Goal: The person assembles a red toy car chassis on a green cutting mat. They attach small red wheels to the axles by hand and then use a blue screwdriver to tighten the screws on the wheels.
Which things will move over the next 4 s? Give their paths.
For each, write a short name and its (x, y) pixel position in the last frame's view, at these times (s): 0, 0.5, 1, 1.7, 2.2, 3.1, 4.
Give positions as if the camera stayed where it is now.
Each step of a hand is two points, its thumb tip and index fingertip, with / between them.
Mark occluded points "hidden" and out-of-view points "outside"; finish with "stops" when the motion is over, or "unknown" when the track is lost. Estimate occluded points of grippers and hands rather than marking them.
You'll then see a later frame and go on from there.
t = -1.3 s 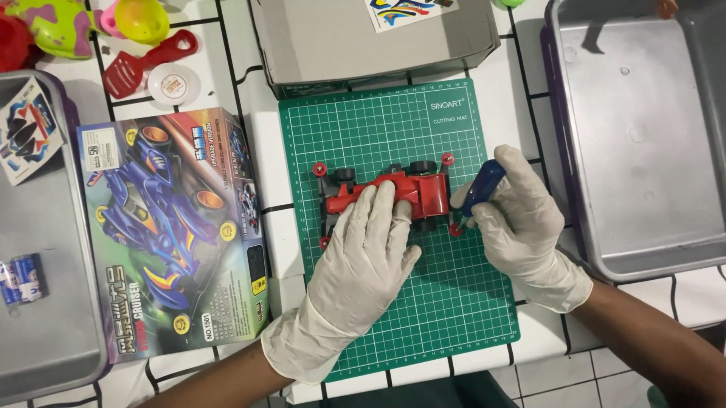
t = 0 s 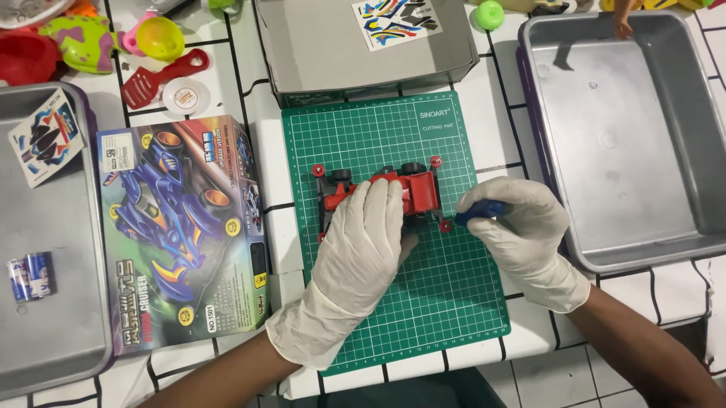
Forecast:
red toy car: (383, 196) (386, 206) (410, 262) (412, 262) (412, 262) (412, 263) (405, 266)
blue screwdriver: (479, 211) (539, 173) (491, 174) (481, 173) (482, 175) (479, 184) (379, 169)
left hand: (414, 226)/(394, 184) (397, 242)/(406, 198) (372, 308)/(425, 281) (418, 315)/(416, 260) (419, 315)/(415, 259) (416, 313)/(414, 257) (407, 317)/(406, 259)
right hand: (470, 224)/(487, 196) (548, 181)/(569, 159) (485, 177)/(494, 157) (486, 176)/(511, 138) (488, 178)/(506, 146) (480, 188)/(508, 155) (384, 175)/(386, 133)

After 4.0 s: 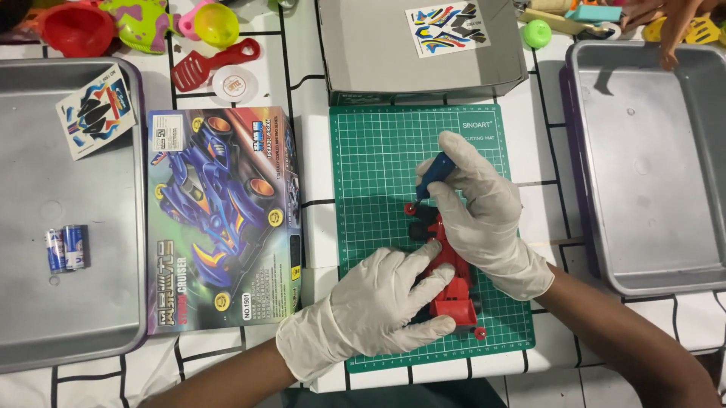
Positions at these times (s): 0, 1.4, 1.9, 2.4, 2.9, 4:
red toy car: (449, 272) (450, 275) (452, 274) (458, 284) (458, 275) (452, 267)
blue screwdriver: (433, 175) (427, 178) (442, 184) (447, 232) (411, 263) (91, 295)
left hand: (452, 322)/(449, 265) (452, 324)/(449, 266) (454, 324)/(448, 268) (449, 267)/(433, 237) (409, 279)/(405, 257) (221, 244)/(178, 235)
right hand: (435, 181)/(448, 140) (423, 183)/(423, 150) (432, 197)/(448, 165) (467, 253)/(480, 251) (451, 312)/(440, 300) (460, 288)/(457, 250)

